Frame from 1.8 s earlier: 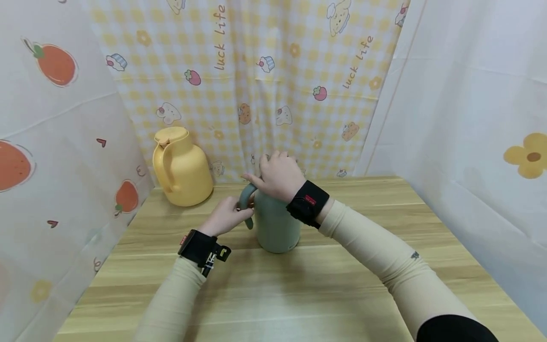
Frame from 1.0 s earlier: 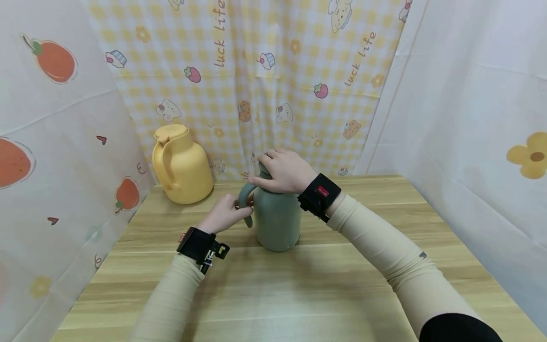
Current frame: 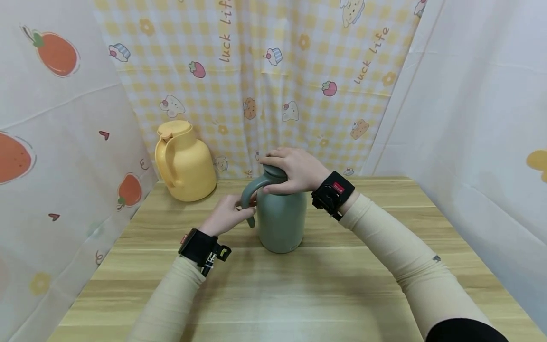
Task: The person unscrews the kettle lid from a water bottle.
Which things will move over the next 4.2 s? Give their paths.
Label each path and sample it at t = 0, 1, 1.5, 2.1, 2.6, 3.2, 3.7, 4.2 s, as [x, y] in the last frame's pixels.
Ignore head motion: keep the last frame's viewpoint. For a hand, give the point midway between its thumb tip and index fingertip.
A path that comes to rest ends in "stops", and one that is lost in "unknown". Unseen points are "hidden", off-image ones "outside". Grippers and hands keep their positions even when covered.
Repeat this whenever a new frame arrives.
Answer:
green thermos kettle: [281, 212] [280, 213] [279, 212] [280, 213] [280, 215] [280, 211] [281, 206] [284, 199]
green kettle lid with white stopper: [277, 170] [273, 167] [273, 166] [275, 168] [276, 168] [283, 164] [283, 160] [285, 156]
left hand: [252, 209] [243, 209] [243, 210] [243, 211] [249, 209] [251, 197] [262, 198] [289, 207]
right hand: [257, 174] [261, 170] [260, 161] [257, 166] [260, 170] [280, 203] [290, 202] [300, 189]

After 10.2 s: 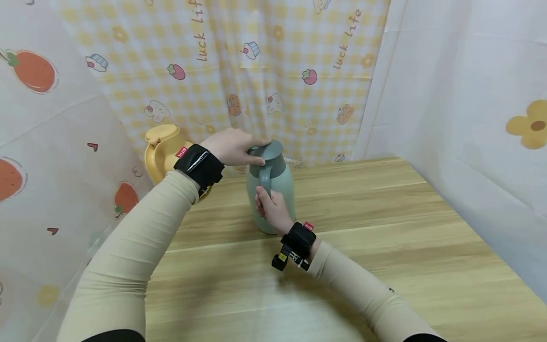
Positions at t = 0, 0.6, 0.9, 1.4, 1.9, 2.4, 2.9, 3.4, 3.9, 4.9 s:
green kettle lid with white stopper: [270, 149] [270, 149] [273, 148] [265, 149] [254, 152] [259, 151] [260, 154] [263, 155] [262, 154] [277, 141]
left hand: [264, 152] [266, 157] [269, 154] [240, 156] [259, 182] [255, 182] [251, 183] [248, 186] stops
right hand: [255, 198] [256, 197] [257, 198] [272, 142] [245, 158] [252, 159] [257, 161] [257, 156] [253, 156] [271, 130]

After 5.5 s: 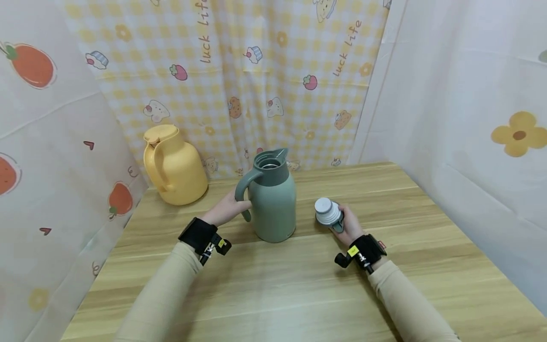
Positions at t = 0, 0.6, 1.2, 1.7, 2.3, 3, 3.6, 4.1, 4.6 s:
green thermos kettle: [273, 200] [273, 200] [272, 202] [264, 204] [263, 204] [264, 196] [265, 187] [266, 175] [267, 166]
green kettle lid with white stopper: [327, 213] [329, 223] [327, 225] [320, 222] stops
left hand: [247, 190] [247, 193] [256, 208] [265, 220] [266, 220] [267, 208] [267, 195] [267, 179] [266, 168]
right hand: [329, 204] [338, 212] [334, 222] [325, 222] stops

